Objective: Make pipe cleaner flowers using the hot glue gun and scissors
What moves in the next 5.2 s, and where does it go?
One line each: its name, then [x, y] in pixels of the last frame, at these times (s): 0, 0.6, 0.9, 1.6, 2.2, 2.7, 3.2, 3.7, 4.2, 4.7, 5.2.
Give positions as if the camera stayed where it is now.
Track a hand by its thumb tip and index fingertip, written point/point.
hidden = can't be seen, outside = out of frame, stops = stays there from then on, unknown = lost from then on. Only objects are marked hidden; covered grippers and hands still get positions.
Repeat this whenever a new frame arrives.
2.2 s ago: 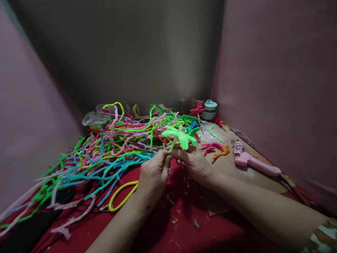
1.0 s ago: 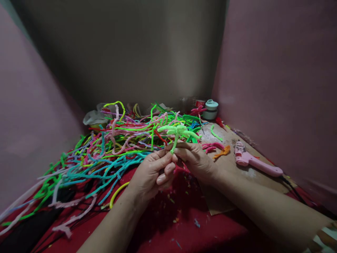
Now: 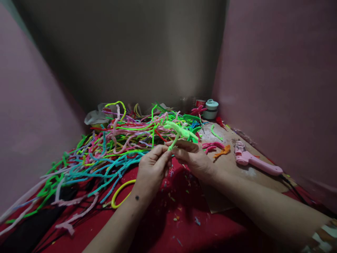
left hand: [173, 151]/[171, 160] [178, 153]/[179, 158] [173, 157]/[174, 161] [173, 151]/[170, 160] [174, 153]/[175, 159] [177, 156]/[176, 153] [172, 156]/[172, 161] [173, 153]/[172, 161] [175, 150]/[175, 158] [177, 152]/[177, 161] [172, 154]/[173, 159]

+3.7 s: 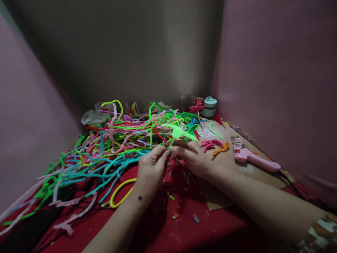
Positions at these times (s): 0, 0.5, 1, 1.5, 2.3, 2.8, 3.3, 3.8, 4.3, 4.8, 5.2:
left hand: [171, 152]/[170, 160] [173, 149]/[174, 157] [175, 151]/[175, 160] [170, 153]/[172, 158] [173, 150]/[173, 156] [173, 148]/[173, 156] [172, 155]/[171, 151] [169, 151]/[169, 157] [173, 150]/[169, 158] [172, 151]/[174, 154] [173, 154]/[174, 156]

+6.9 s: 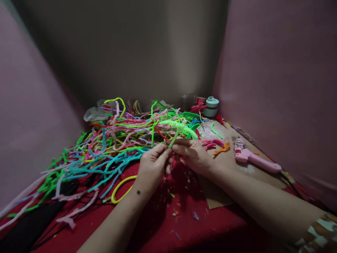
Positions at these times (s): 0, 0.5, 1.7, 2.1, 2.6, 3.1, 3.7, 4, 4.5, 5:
light green pipe cleaner flower: [179, 129] [179, 128] [182, 131] [181, 130] [181, 129] [183, 134] [179, 131] stops
left hand: [173, 150]/[171, 159] [175, 149]/[175, 158] [169, 151]/[170, 154] [173, 148]/[169, 154] [174, 149]/[176, 150] [170, 154]/[176, 153] [173, 150]/[171, 159] [174, 151]/[175, 162] [172, 150]/[172, 159] [175, 151]/[178, 159]

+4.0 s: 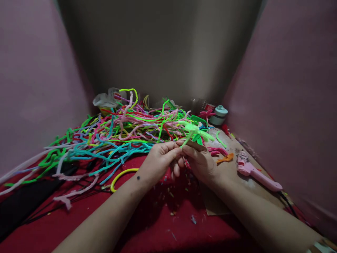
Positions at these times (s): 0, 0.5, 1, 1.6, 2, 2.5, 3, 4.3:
left hand: [184, 151]/[183, 162] [181, 149]/[180, 158] [185, 151]/[186, 159] [179, 148]/[180, 155] [185, 149]/[180, 159] [186, 150]/[184, 159] [179, 149]/[180, 156] [180, 153]/[184, 149]
right hand: [183, 148]/[177, 143] [180, 149]/[175, 143] [185, 147]/[179, 144] [182, 148]/[178, 142] [184, 149]/[176, 142] [185, 150]/[183, 148] [182, 148]/[178, 144] [182, 148]/[180, 143]

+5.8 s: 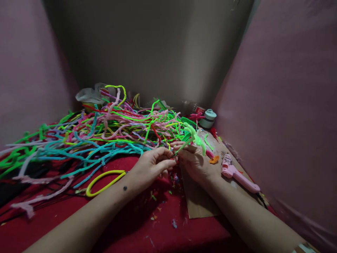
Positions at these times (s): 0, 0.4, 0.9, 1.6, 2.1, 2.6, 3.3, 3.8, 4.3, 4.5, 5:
light green pipe cleaner flower: [192, 137] [192, 139] [194, 140] [197, 141] [212, 122] [233, 118] [226, 120] [206, 129] [199, 132] stops
dark green pipe cleaner leaf: hidden hidden hidden hidden [183, 142] [189, 138] [191, 126] [189, 122] [183, 128] [184, 128] [187, 127]
small metal thread bobbin: hidden hidden hidden hidden [197, 146] [213, 138] [207, 141] hidden hidden hidden hidden
left hand: [177, 161]/[175, 163] [175, 160]/[175, 163] [176, 161]/[173, 169] [176, 164]/[179, 172] [170, 149]/[171, 156] [180, 146]/[180, 150] [183, 138]/[179, 142] [187, 141]/[181, 149] [183, 147]/[179, 154] [182, 149]/[182, 154] [184, 146]/[180, 157]
right hand: [179, 153]/[179, 149] [176, 154]/[176, 150] [177, 156]/[177, 151] [180, 162]/[178, 152] [201, 142]/[198, 141] [219, 129]/[217, 130] [212, 135]/[208, 133] [191, 147]/[190, 143] [183, 149]/[180, 146] [183, 149]/[182, 148] [183, 151]/[180, 143]

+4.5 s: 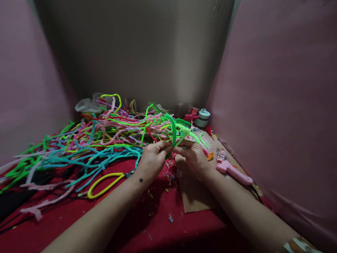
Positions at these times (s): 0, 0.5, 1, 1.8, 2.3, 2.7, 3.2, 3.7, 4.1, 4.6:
light green pipe cleaner flower: [187, 132] [188, 131] [190, 131] [186, 133] [187, 132] [191, 133] [188, 130] [185, 131] [192, 138] [189, 133]
dark green pipe cleaner leaf: [173, 129] [175, 128] [181, 129] [179, 132] [179, 127] [189, 137] [183, 138] [197, 134] [206, 141] [195, 141]
left hand: [173, 148]/[174, 154] [175, 146]/[172, 156] [173, 151]/[174, 154] [170, 152]/[171, 156] [172, 149]/[173, 156] [178, 157]/[175, 167] [176, 150]/[175, 152] [172, 151]/[171, 157] [178, 162]/[174, 168] [174, 153]/[174, 152]
right hand: [174, 148]/[174, 147] [174, 150]/[171, 143] [175, 147]/[177, 149] [172, 150]/[175, 148] [176, 149]/[175, 145] [177, 154]/[171, 148] [175, 148]/[174, 143] [174, 147]/[169, 147] [176, 156]/[171, 146] [175, 146]/[174, 140]

